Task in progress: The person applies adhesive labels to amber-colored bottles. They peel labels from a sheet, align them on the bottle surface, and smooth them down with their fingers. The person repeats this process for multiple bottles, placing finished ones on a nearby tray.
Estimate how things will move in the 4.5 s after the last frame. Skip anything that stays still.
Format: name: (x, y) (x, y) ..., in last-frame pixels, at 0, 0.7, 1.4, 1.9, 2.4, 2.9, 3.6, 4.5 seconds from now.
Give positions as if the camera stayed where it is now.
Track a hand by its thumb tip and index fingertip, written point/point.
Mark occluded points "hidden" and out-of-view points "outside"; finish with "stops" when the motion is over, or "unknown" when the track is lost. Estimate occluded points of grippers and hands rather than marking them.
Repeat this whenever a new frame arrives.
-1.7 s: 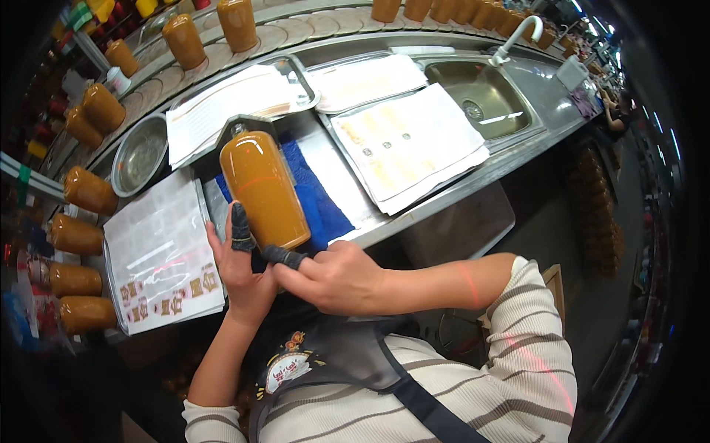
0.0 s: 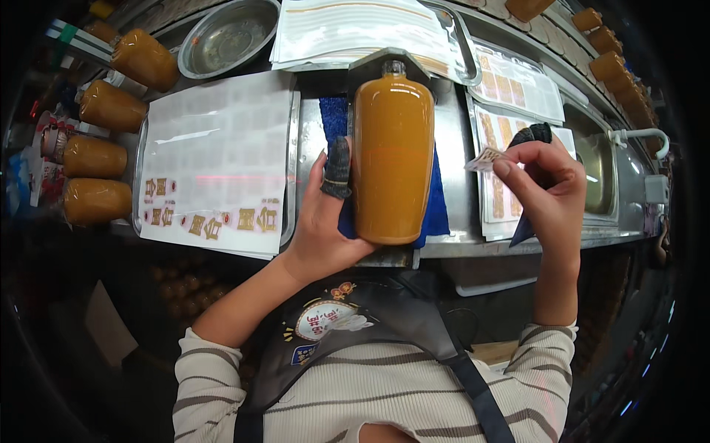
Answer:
small square gold label: (484, 161) (405, 142) (407, 136) (407, 137) (409, 136) (414, 139) (405, 139) (409, 142)
dark blue squeegee: (522, 229) (443, 210) (438, 215) (439, 220) (440, 223) (493, 143) (403, 214) (425, 204)
left hand: (386, 229)/(357, 148) (403, 177)/(372, 131) (397, 167)/(374, 140) (394, 168)/(373, 144) (396, 168)/(378, 151) (406, 187)/(378, 156) (357, 167)/(367, 142) (367, 229)/(369, 193)
right hand: (497, 166)/(501, 161) (423, 145)/(429, 132) (417, 154)/(441, 127) (417, 166)/(442, 131) (419, 167)/(443, 130) (501, 130)/(494, 118) (417, 214)/(406, 208) (431, 200)/(438, 183)

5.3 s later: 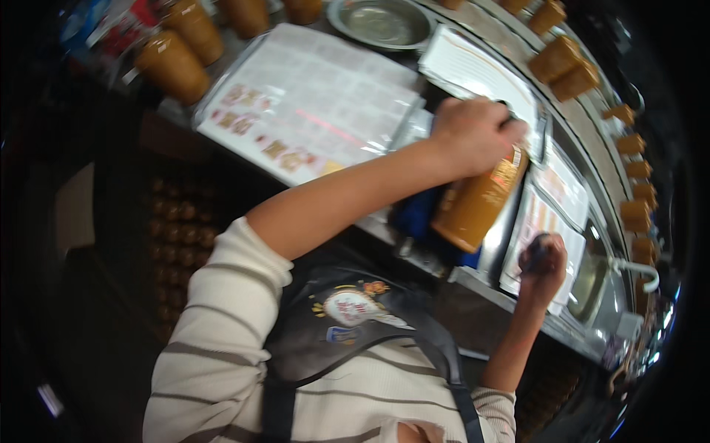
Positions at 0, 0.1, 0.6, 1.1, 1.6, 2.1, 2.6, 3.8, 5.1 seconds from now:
amber bottle: (481, 194) (486, 194) (347, 246) (204, 296) (217, 295) hidden hidden hidden hidden
amber bottle: (302, 9) (302, 9) (302, 9) (302, 9) (302, 9) (302, 9) outside (481, 188) (491, 182)
small square gold label: (503, 175) (509, 177) (362, 197) hidden hidden hidden hidden hidden hidden
long gold label with red logo: (281, 153) (281, 153) (281, 153) (281, 153) (281, 153) (281, 153) (281, 153) (281, 153) (377, 73)
dark blue squeegee: (532, 258) (504, 263) (437, 297) (485, 276) (524, 254) (510, 265) (496, 275) (485, 249) (481, 251)
left hand: (520, 133)/(504, 130) (521, 138)/(508, 128) (325, 179)/(320, 166) (197, 288)/(197, 293) (212, 292)/(213, 295) (314, 31)/(281, 6) outside (425, 156)/(420, 112) (355, 76)/(363, 66)
right hand: (546, 239)/(542, 235) (506, 250)/(517, 235) (411, 287)/(429, 235) (412, 215)/(423, 157) (513, 208)/(527, 159) (451, 242)/(476, 186) (495, 242)/(517, 209) (460, 244)/(510, 202) (460, 253)/(504, 201)

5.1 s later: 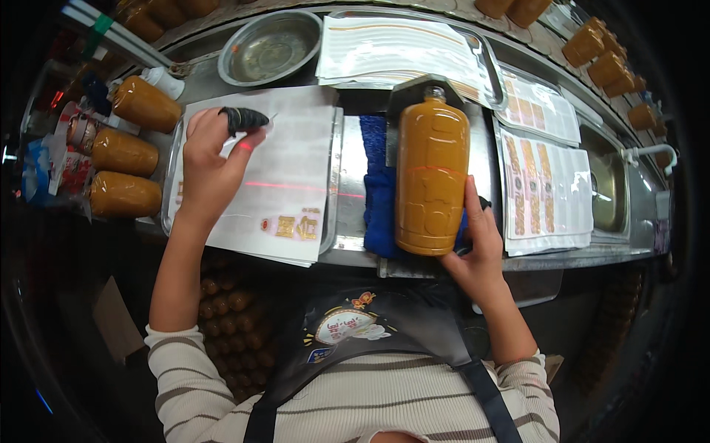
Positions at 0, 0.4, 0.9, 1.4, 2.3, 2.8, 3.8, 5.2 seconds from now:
long gold label with red logo: (264, 126) (444, 194) (435, 169) stops
dark blue squeegee: (463, 238) (484, 249) (461, 237) (461, 238) (460, 240) (461, 239) stops
left hand: (253, 136)/(252, 125) (438, 149)/(444, 115) (440, 116)/(441, 100) (442, 115)/(441, 100) (445, 119)/(441, 99) (443, 117)/(439, 100) (433, 110)/(430, 93) (432, 160)/(406, 108)
right hand: (444, 245)/(468, 176) (477, 203)/(478, 159) (450, 185)/(463, 146) (448, 188)/(465, 145) (450, 186)/(465, 145) (448, 189)/(464, 145) (453, 174)/(467, 142) (457, 176)/(467, 142)

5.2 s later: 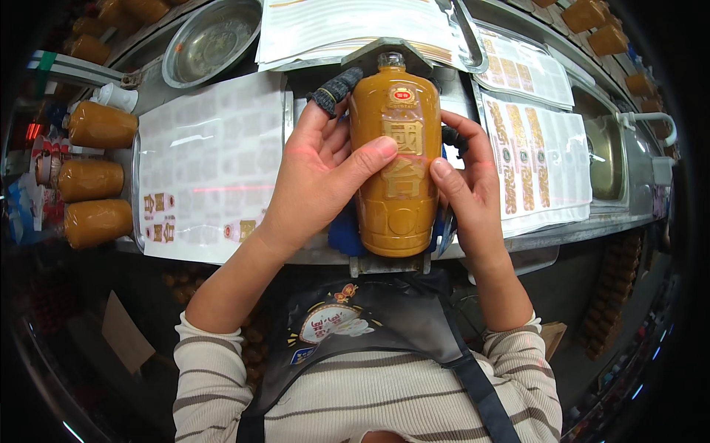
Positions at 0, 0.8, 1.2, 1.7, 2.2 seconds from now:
dark blue squeegee: (445, 227) (443, 222) (446, 216) (447, 182) (442, 184)
right hand: (431, 158)/(442, 115) (417, 145)/(440, 111) (424, 139)/(445, 107) (412, 105)/(425, 83) (413, 99)/(427, 81)

